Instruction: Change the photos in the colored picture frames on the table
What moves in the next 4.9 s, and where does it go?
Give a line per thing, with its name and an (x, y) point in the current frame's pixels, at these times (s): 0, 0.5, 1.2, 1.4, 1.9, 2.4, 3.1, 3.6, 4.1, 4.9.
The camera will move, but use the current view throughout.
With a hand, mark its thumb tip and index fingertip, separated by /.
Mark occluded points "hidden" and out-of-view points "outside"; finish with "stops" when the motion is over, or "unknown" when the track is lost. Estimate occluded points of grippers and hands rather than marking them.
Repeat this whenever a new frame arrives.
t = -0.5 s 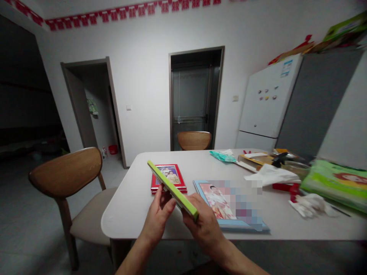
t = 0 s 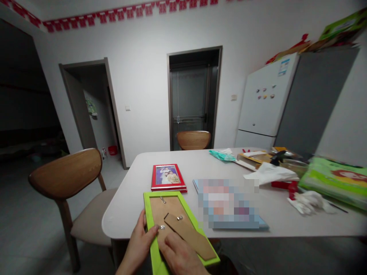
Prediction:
brown backing board of green frame: (176, 226) (174, 226) (175, 225) (175, 225) (174, 224) (174, 223) (173, 224) (173, 222) (172, 219) (159, 222)
left hand: (158, 223)/(152, 206) (156, 232)/(148, 211) (156, 233)/(152, 214) (156, 233)/(152, 214) (156, 231)/(152, 212) (157, 231)/(153, 213) (155, 231)/(153, 213) (156, 229)/(153, 213) (160, 221)/(155, 208) (153, 216)/(154, 213)
right hand: (165, 273)/(155, 239) (179, 220)/(172, 213) (173, 206)/(172, 208) (167, 201)/(168, 204) (164, 215)/(161, 208) (161, 219)/(161, 218) (179, 247)/(175, 243) (177, 231)/(172, 216) (180, 224)/(171, 210) (168, 223)/(161, 211)

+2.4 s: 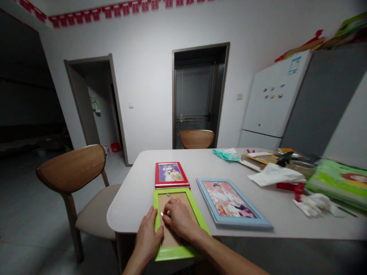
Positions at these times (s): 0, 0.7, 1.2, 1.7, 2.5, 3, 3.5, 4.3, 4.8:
lime green picture frame: (179, 222) (179, 222) (179, 221) (180, 222) (182, 221) (182, 221) (181, 221) (188, 221) (192, 214)
brown backing board of green frame: (178, 220) (178, 221) (177, 219) (176, 216) (164, 218) (155, 214) (145, 214) (129, 212) (129, 212)
photo of girl in yellow dress with beige backing sheet: hidden hidden hidden hidden hidden (175, 214) (175, 214) (188, 220) (190, 211)
left hand: (161, 227)/(157, 210) (159, 227)/(157, 210) (159, 225)/(157, 209) (164, 217)/(159, 205) (158, 213)/(158, 209) (145, 210)/(148, 209) unknown
right hand: (165, 215)/(165, 215) (183, 243)/(179, 239) (181, 227)/(176, 213) (184, 221)/(175, 207) (173, 220)/(166, 208) (182, 224)/(179, 224) (185, 227)/(189, 230) (201, 213)/(199, 202) (201, 197)/(201, 184)

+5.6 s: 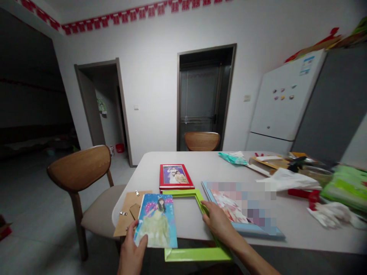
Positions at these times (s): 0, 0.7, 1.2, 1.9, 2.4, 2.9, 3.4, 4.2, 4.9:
photo of girl in yellow dress with beige backing sheet: (157, 221) (160, 222) (160, 221) (178, 208) (193, 217) (192, 219) (190, 220) (187, 219) (186, 221)
left hand: (144, 233)/(139, 222) (153, 249)/(151, 229) (149, 248)/(160, 227) (168, 215)/(167, 205) (182, 249)/(178, 224) (185, 261)/(179, 227) (187, 274)/(182, 234) (126, 223)/(123, 211) (130, 222)/(126, 213)
right hand: (207, 215)/(199, 202) (200, 219)/(195, 211) (200, 219)/(195, 212) (192, 202)/(184, 201) (199, 207)/(190, 198) (199, 206)/(190, 198) (196, 204)/(193, 202) (170, 217)/(167, 209) (152, 233)/(150, 211)

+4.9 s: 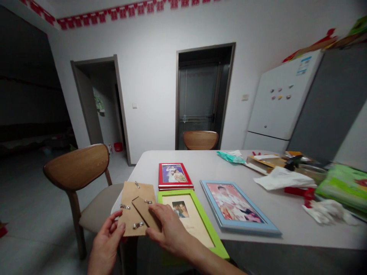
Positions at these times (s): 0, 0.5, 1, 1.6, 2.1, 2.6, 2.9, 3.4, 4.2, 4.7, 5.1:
brown backing board of green frame: (138, 208) (185, 222) (182, 217) stops
left hand: (129, 222)/(125, 212) (179, 252)/(175, 226) (179, 266)/(179, 243) (176, 258)/(179, 241) (175, 257)/(177, 235) (174, 257)/(176, 230) (174, 258)/(175, 230) (175, 257)/(177, 233) (175, 257)/(177, 233) (175, 258)/(177, 234) (176, 262)/(177, 235)
right hand: (151, 233)/(150, 210) (204, 235)/(194, 226) (198, 235)/(190, 229) (189, 235)/(183, 231) (190, 238)/(182, 232) (185, 207)/(185, 213) (192, 209)/(189, 214) (198, 211)/(192, 212) (173, 219)/(169, 220) (175, 207)/(171, 207) (173, 194)/(175, 196)

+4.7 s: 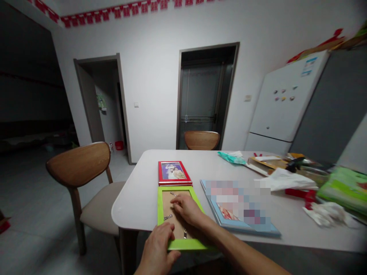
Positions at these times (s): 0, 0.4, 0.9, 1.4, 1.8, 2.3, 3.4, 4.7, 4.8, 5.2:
lime green picture frame: (182, 216) (181, 216) (183, 217) (183, 217) (200, 197) (232, 196) (236, 202) stops
brown backing board of green frame: (181, 215) (180, 215) (182, 215) (183, 216) (196, 194) hidden hidden hidden hidden hidden
red picture frame: (174, 172) (174, 172) (174, 172) (174, 172) (174, 172) (174, 172) (173, 172) (179, 215) stops
left hand: (173, 253)/(176, 231) (174, 257)/(176, 232) (175, 259)/(177, 230) (184, 255)/(189, 231) (202, 223)/(198, 217) (221, 216)/(213, 197) (165, 188)/(162, 180) (162, 224)/(156, 204) stops
right hand: (175, 205)/(170, 204) (173, 192)/(175, 194) (176, 192)/(177, 193) (192, 191)/(189, 189) unknown

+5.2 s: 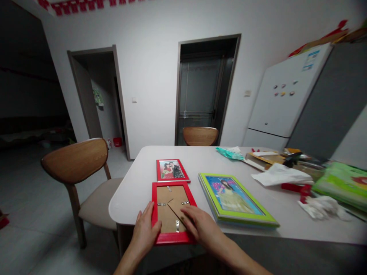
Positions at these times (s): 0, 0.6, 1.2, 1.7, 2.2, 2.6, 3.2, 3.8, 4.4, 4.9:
red picture frame: (175, 211) (177, 212) (176, 212) (177, 213) (177, 213) (178, 212) (182, 217) (182, 213) (184, 208) (182, 210)
brown backing board of red frame: (174, 209) (175, 210) (175, 210) (176, 211) (174, 210) (177, 211) (170, 202) (138, 209) (134, 210) (134, 210)
purple portrait photo with beige backing sheet: hidden hidden hidden hidden hidden hidden hidden (180, 211) (181, 203) (154, 198)
left hand: (158, 221)/(154, 202) (158, 221)/(155, 202) (157, 221)/(156, 203) (157, 221)/(156, 204) (157, 221)/(156, 203) (159, 221)/(156, 204) (161, 206)/(161, 202) (126, 208)/(123, 203) (188, 229)/(178, 203) (154, 211)/(152, 193)
right hand: (186, 219)/(179, 211) (186, 197)/(184, 199) (169, 190)/(167, 191) (161, 203)/(161, 203) (183, 228)/(173, 224) (179, 217)/(176, 210) (177, 205)/(173, 194) (194, 206)/(191, 196) (196, 192)/(196, 179) (196, 197)/(190, 184)

